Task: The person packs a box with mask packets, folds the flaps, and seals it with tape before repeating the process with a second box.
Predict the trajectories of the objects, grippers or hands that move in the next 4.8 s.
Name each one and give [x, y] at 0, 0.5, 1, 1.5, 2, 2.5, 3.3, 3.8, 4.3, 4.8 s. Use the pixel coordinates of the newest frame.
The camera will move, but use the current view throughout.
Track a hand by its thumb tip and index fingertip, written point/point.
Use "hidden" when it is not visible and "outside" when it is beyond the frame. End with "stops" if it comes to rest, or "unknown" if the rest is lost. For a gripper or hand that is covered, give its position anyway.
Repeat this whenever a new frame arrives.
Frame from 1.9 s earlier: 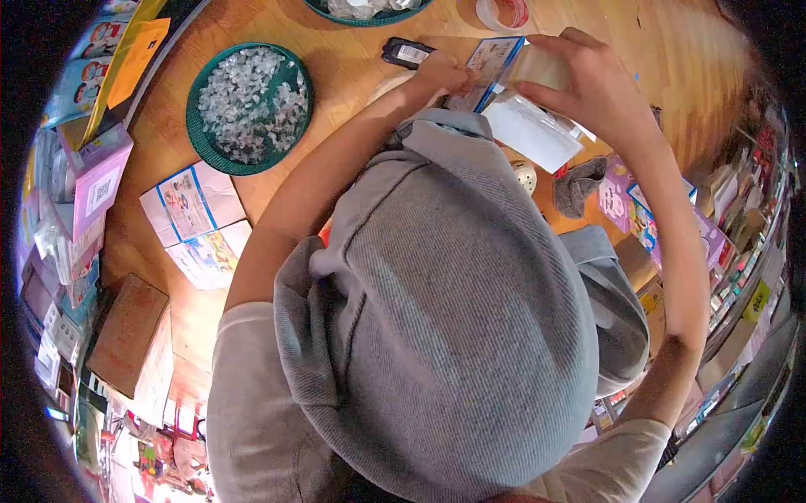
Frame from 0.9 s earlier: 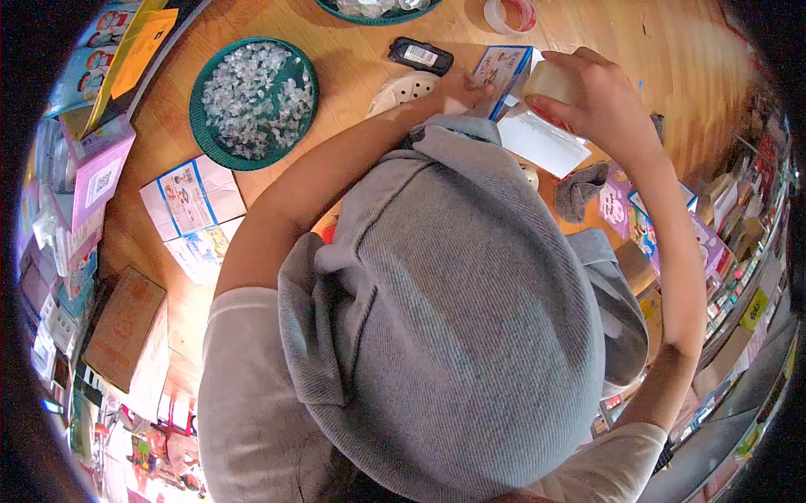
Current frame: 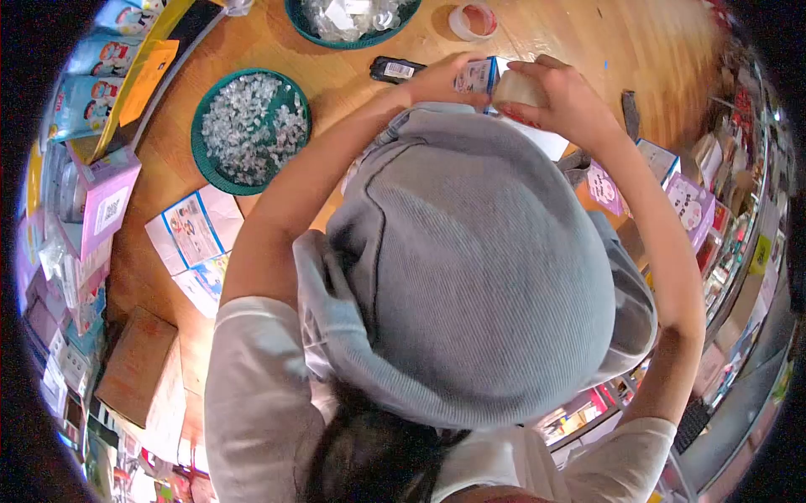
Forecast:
white and blue printed cardboard box: [499, 103] [518, 105] [514, 98] [511, 97] [513, 99] [509, 100] stops
wide roll of clear packing tape: [519, 92] [527, 91] [529, 93] [524, 89] [510, 87] [531, 92] [550, 111] [568, 127] [577, 136] [579, 132]
left hand: [481, 100]/[485, 61] [501, 117]/[516, 64] [480, 104]/[503, 57] [477, 101]/[505, 56] [471, 105]/[479, 71] [471, 98]/[479, 78] [464, 97]/[489, 76] stops
right hand: [514, 106]/[515, 67] [526, 112]/[522, 69] [529, 113]/[526, 70] [523, 107]/[517, 75] [496, 91]/[494, 65] [537, 85]/[526, 66] [559, 101]/[552, 101] [566, 111]/[575, 118] [580, 124]/[576, 133] [584, 118]/[587, 129]

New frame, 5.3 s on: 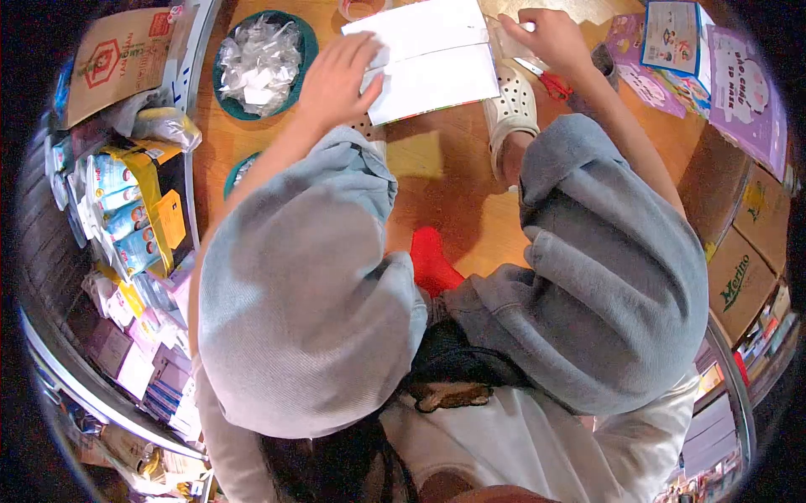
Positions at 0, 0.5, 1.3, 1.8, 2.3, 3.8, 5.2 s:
white and blue printed cardboard box: [422, 57] [427, 53] [431, 55] [448, 61] stops
wide roll of clear packing tape: [523, 39] [522, 38] [535, 37] [552, 40] [568, 43] [556, 40] [555, 34]
red-handled scissors: [548, 80] [548, 80] [548, 80] [548, 80] [548, 80] [545, 98] [568, 103]
left hand: [374, 72]/[378, 35] [452, 74]/[481, 46] [462, 75]/[495, 48] [532, 21]/[534, 15] [528, 36]/[536, 32] [533, 34]/[538, 30] [555, 23]/[543, 17]
right hand: [501, 21]/[525, 29] [504, 19]/[528, 32] [524, 23]/[545, 27] outside [610, 14]/[611, 15] [539, 120]/[526, 107] [562, 117]/[566, 108]

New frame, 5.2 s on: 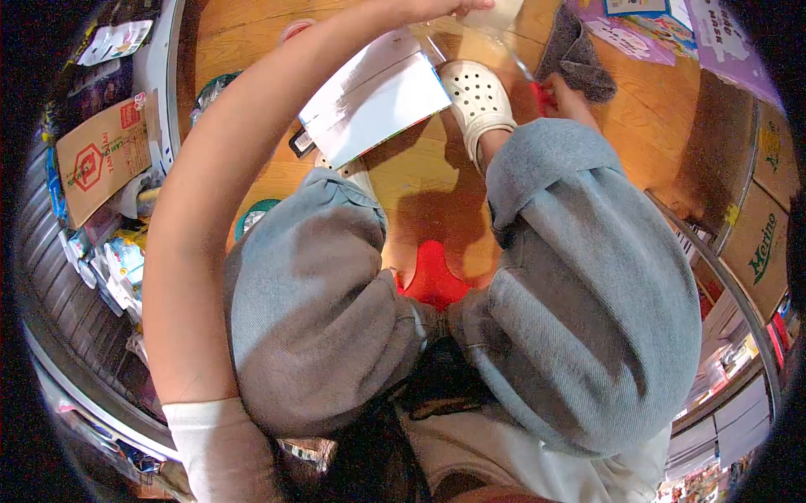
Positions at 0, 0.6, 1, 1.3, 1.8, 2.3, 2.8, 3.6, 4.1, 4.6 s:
white and blue printed cardboard box: [374, 93] [374, 93] [374, 93] [374, 93] [361, 86] [361, 86] [363, 85] [368, 82] [366, 84] [356, 78]
left hand: [486, 2]/outside outside/[471, 15] outside/[455, 4] [343, 36]/[353, 10] [347, 119]/[343, 75] [351, 117]/[345, 74] unknown
right hand: [537, 100]/[540, 88] [526, 77]/[534, 61] [502, 48]/[512, 30] [499, 45]/[501, 31] [512, 15]/[521, 10] [431, 43]/[437, 53] [423, 42]/[430, 60] [416, 24]/[408, 46] [395, 55]/[424, 63] [399, 49]/[424, 59]

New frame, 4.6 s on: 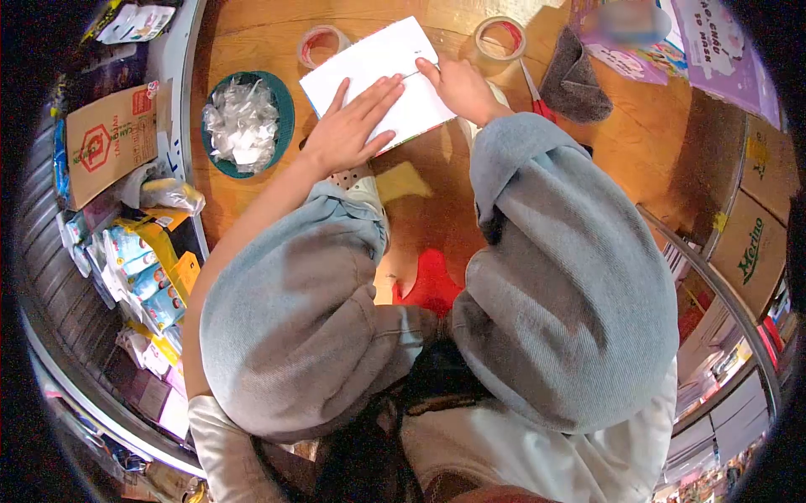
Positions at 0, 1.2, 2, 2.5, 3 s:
white and blue printed cardboard box: [378, 84] outside outside stops
white and blue printed cardboard box: hidden hidden [308, 351] [314, 351] [307, 438]
left hand: [389, 129]/[400, 87] [298, 76]/[314, 69] [253, 326]/[250, 317] [354, 322]/[325, 325] [275, 428]/[264, 415]
right hand: [417, 61]/[437, 73] outside [754, 158]/[734, 111] [750, 399]/[768, 340] outside

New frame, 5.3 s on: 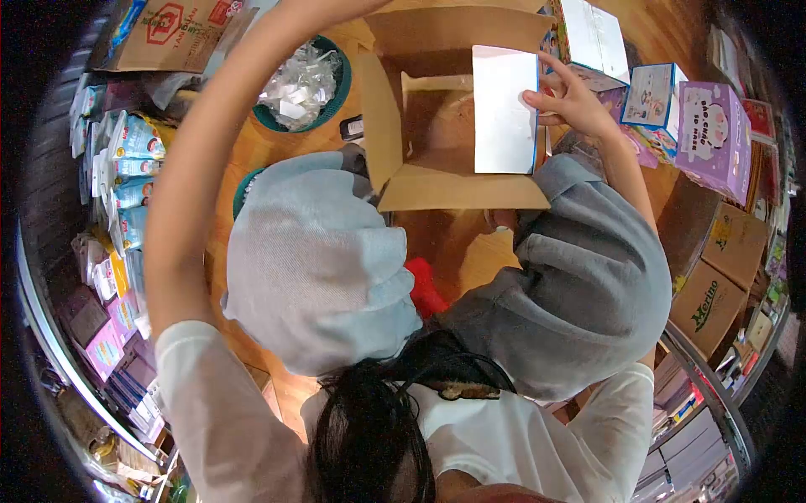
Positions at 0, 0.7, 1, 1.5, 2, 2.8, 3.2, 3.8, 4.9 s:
white and blue printed cardboard box: [456, 111] [463, 87] [462, 84] [478, 95] [476, 97] [469, 93] [470, 81] [466, 95] [478, 98]
left hand: outside [365, 64]/[381, 60] [358, 61]/[373, 54] [402, 129]/[405, 75] [404, 164]/[399, 72] [413, 159]/[439, 93] [416, 134]/[437, 91] [423, 122]/[408, 46] [423, 123]/[447, 92]
right hand: [524, 94]/[533, 58] [516, 88]/[522, 59] [517, 90]/[520, 61] [521, 97]/[525, 65] [518, 94]/[524, 63] [516, 97]/[529, 67] [554, 59]/[551, 35] [523, 98]/[517, 89] [541, 127]/[544, 113]

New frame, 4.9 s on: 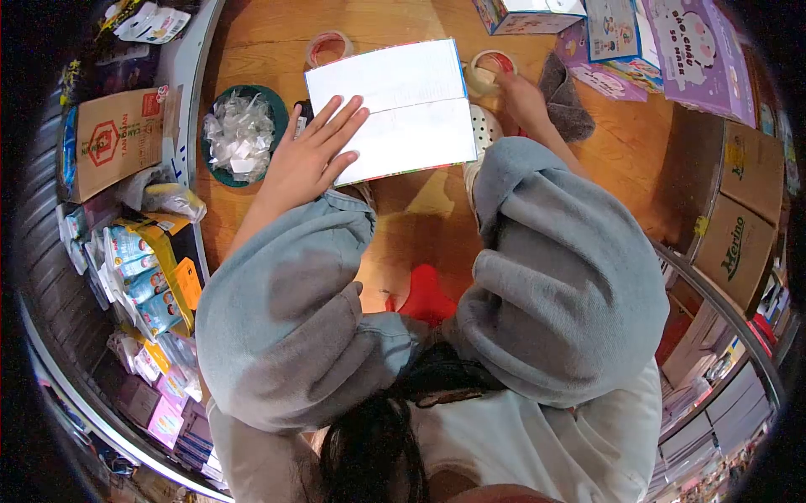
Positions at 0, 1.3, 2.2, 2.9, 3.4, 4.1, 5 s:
white and blue printed cardboard box: [390, 111] [369, 118] stops
wide roll of clear packing tape: [491, 72] [377, 109] [368, 107] [367, 109] [365, 110] [343, 108] [378, 43]
left hand: [353, 154]/[365, 112] [315, 109]/[325, 73] [324, 123]/[330, 102] [342, 114]/[340, 102] [331, 114]/[326, 115] [311, 96]/[317, 73] [312, 93]/[322, 86]
right hand: [503, 94]/[501, 77] [433, 124]/[417, 103] [421, 125]/[407, 104] [419, 126]/[406, 108] [419, 127]/[404, 109] [432, 123]/[414, 96] [438, 40]/[437, 8]

